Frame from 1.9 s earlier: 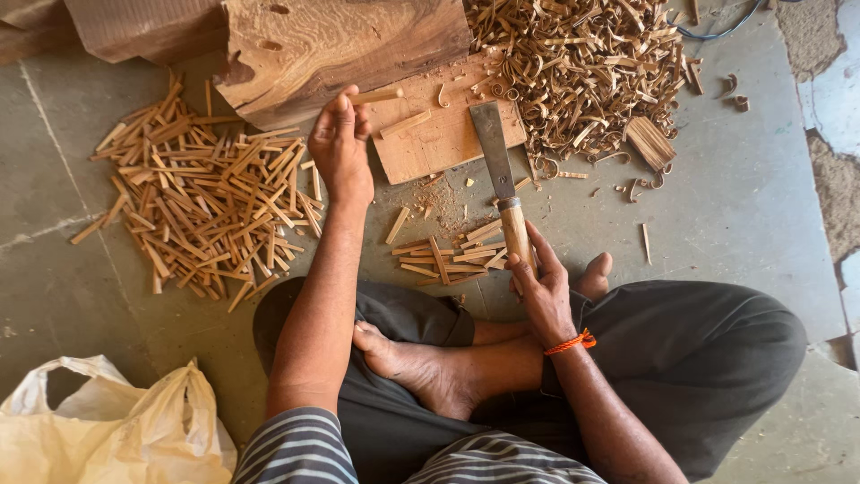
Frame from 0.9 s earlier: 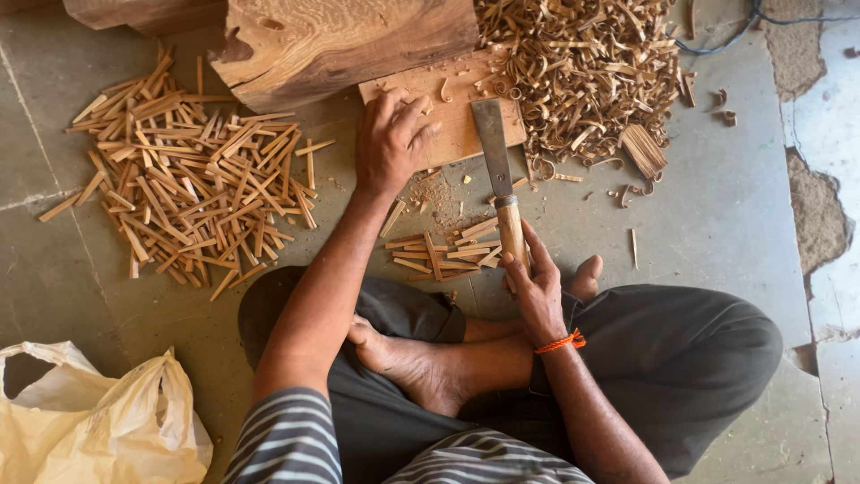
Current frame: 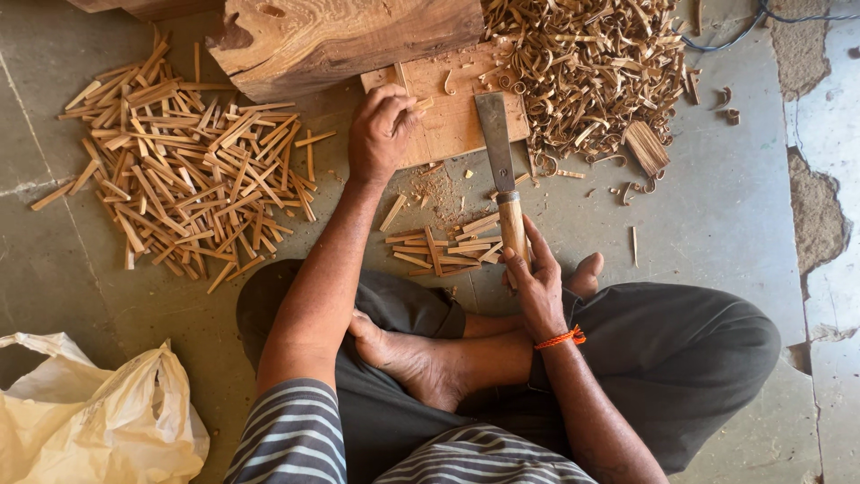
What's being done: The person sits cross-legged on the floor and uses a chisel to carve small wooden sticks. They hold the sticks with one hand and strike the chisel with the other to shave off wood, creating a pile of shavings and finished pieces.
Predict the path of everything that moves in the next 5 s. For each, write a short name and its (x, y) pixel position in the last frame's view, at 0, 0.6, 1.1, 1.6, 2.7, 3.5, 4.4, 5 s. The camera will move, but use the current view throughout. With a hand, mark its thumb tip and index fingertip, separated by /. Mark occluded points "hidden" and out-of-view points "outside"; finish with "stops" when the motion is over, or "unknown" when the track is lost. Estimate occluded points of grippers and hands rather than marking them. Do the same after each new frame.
wood-handled chisel: (507, 190) (512, 191) (501, 191) (467, 198) (447, 159) (460, 194) (481, 189) (459, 193)
left hand: (422, 111)/(411, 102) (417, 116)/(406, 105) (425, 111)/(415, 107) (417, 106)/(420, 96) (420, 108)/(417, 85) (418, 109)/(417, 106) (417, 111)/(417, 98) (410, 106)/(412, 96)
right hand: (506, 252)/(522, 217) (514, 253)/(529, 219) (509, 260)/(524, 223) (481, 258)/(493, 224) (462, 221)/(470, 186) (476, 255)/(488, 220) (492, 256)/(507, 221) (479, 253)/(489, 219)

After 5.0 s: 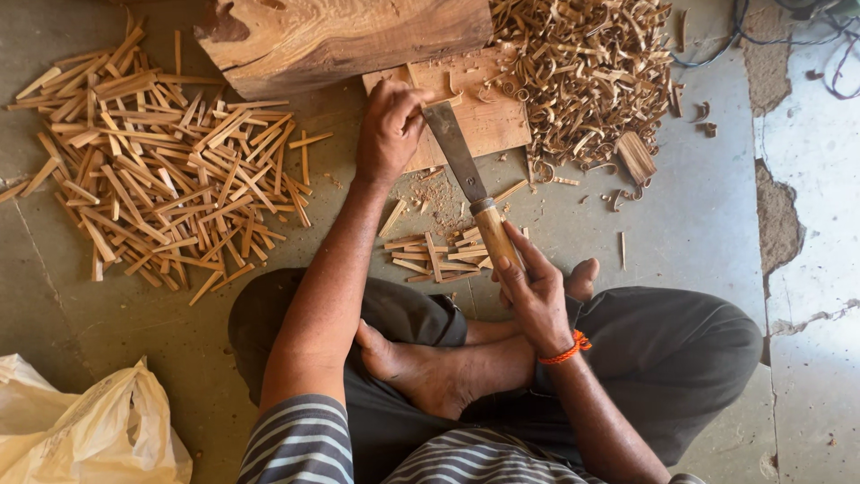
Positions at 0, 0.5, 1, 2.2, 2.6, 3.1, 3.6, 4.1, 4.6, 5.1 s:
wood-handled chisel: (478, 200) (453, 157) (523, 202) (525, 192) (554, 194) (575, 213) (546, 203) (534, 203) (525, 201) (531, 196)
small wooden stick: (413, 81) (383, 82) (347, 83) hidden hidden hidden hidden hidden hidden hidden
small wooden stick: hidden hidden hidden hidden (493, 184) (461, 148) (426, 81) (416, 75) (412, 79) (428, 48)
left hand: (420, 109)/(425, 98) (426, 108)/(431, 101) (327, 93)/(327, 86) (535, 67)/(521, 76) (486, 193)/(483, 181) (461, 159)/(462, 150) (435, 116)/(432, 90) (431, 113)/(419, 88) (429, 113)/(421, 90) (401, 76)/(406, 65)
right hand: (501, 261)/(506, 227) (468, 212)/(476, 178) (542, 256)/(544, 224) (550, 242)/(542, 221) (608, 230)/(585, 211) (620, 251)/(603, 234) (574, 249)/(569, 230) (547, 263)/(551, 228) (537, 260)/(547, 225) (539, 264)/(550, 228)

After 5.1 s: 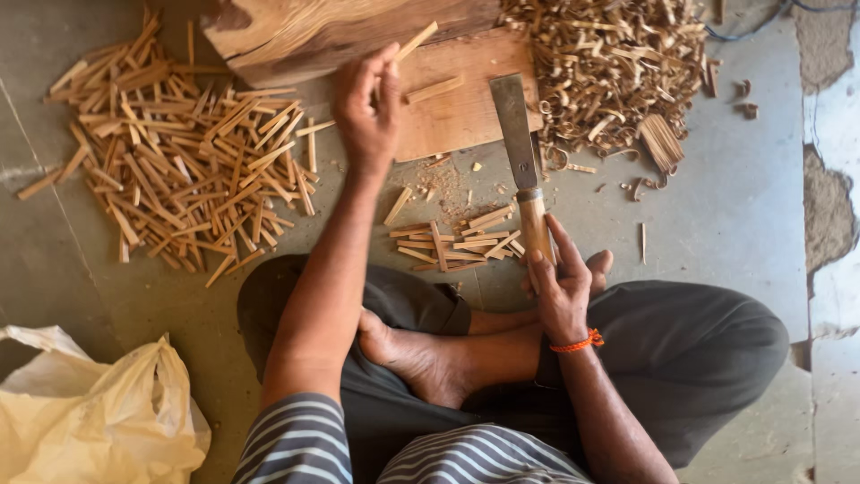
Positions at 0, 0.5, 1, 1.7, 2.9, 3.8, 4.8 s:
wood-handled chisel: (527, 186) (525, 186) (522, 186) (467, 190) (488, 182) (457, 185) (468, 197)
small wooden stick: (414, 43) (416, 57) (418, 69) (417, 81) stops
left hand: (389, 73)/(394, 61) (435, 98)/(430, 76) (430, 98)/(433, 90) (434, 110)/(430, 110) (434, 109)/(422, 102) (423, 107)/(428, 107) (424, 106)/(428, 92)
right hand: (535, 255)/(549, 218) (532, 252)/(544, 217) (531, 253)/(544, 215) (480, 253)/(493, 216) (503, 245)/(514, 206) (473, 235)/(483, 196) (487, 260)/(499, 220)

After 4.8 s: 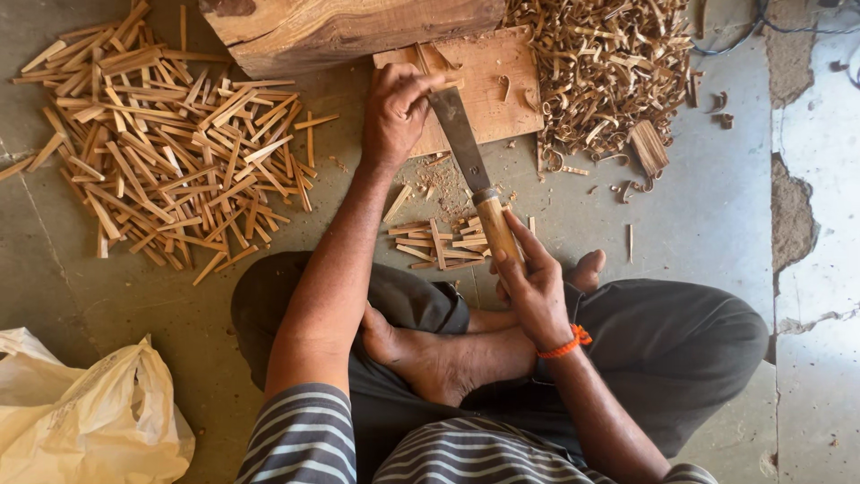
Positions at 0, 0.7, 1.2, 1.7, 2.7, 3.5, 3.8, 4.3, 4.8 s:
wood-handled chisel: (481, 190) (461, 152) (499, 182) (485, 182) (501, 159) (463, 164) (451, 144) (536, 162) (560, 231)
small wooden stick: (423, 62) (423, 62) (423, 62) (426, 65) (420, 68) hidden hidden (311, 44) hidden
left hand: (432, 92)/(439, 78) (434, 102)/(444, 88) (442, 98)/(435, 87) (440, 97)/(440, 95) (439, 98)/(436, 82) (426, 96)/(436, 96) (429, 95)/(436, 84) (308, 85)/(283, 64) (552, 100)/(539, 85)
right hand: (499, 254)/(508, 215) (478, 208)/(486, 176) (521, 246)/(527, 209) (501, 245)/(512, 209) (507, 224)/(516, 187) (476, 214)/(484, 176) (461, 196)/(472, 164) (535, 227)/(549, 191) (560, 287)/(567, 254)

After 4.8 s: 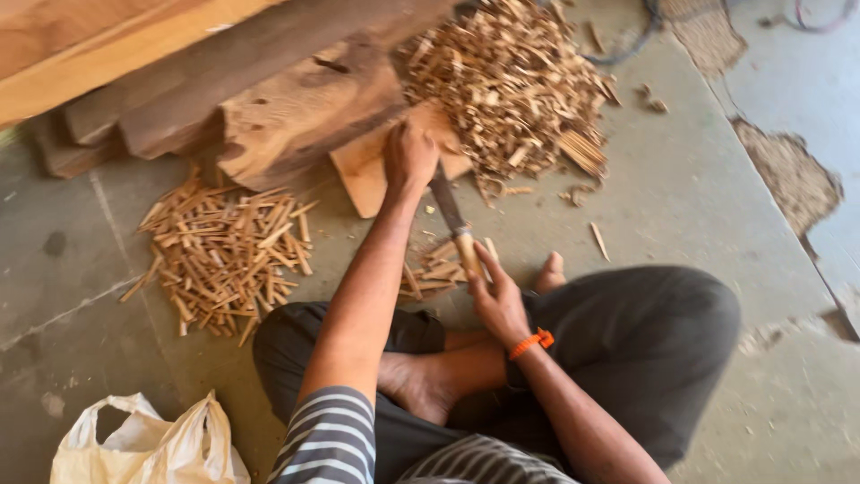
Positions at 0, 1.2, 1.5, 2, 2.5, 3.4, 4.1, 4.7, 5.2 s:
wood-handled chisel: (457, 227) (454, 191) (454, 184) (459, 190) (459, 191) (457, 200) stops
small wooden stick: hidden hidden hidden (422, 234) (448, 240) hidden hidden hidden hidden
left hand: (426, 131)/(416, 125) (416, 245)/(418, 239) (453, 240)/(454, 232) (417, 251)/(415, 243) (455, 243)/(453, 238) (251, 246)/(248, 235) (393, 250)/(404, 231) (402, 252)/(399, 249) (420, 265)/(417, 256)
right hand: (471, 276)/(477, 246) (492, 211)/(494, 197) (491, 206)/(494, 193) (494, 211)/(498, 197) (494, 217)/(497, 203) (489, 225)/(491, 213) stops

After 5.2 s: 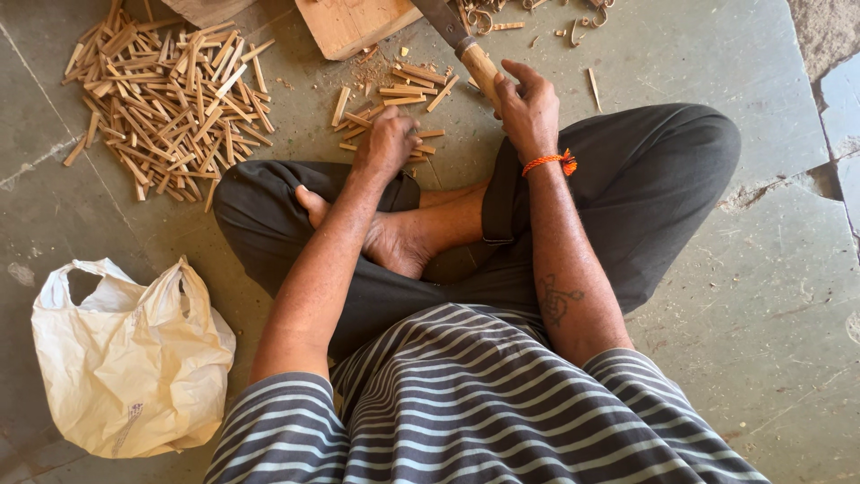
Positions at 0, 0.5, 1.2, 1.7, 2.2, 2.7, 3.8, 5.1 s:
wood-handled chisel: (464, 43) (464, 50) (473, 60) (462, 49) (445, 50) (401, 57) (373, 35) (438, 76)
small wooden stick: hidden (414, 115) (338, 9) outside outside outside hidden outside
left hand: (421, 140)/(417, 129) (424, 115)/(424, 120) (362, 36)/(352, 15) (352, 5)/outside (358, 6)/outside (359, 6)/outside outside outside
right hand: (500, 77)/(505, 62) (504, 82)/(509, 66) (509, 96)/(516, 83) (491, 98)/(501, 73) (467, 100)/(480, 74) (422, 112)/(438, 81) (396, 89)/(402, 53) (449, 127)/(464, 97)

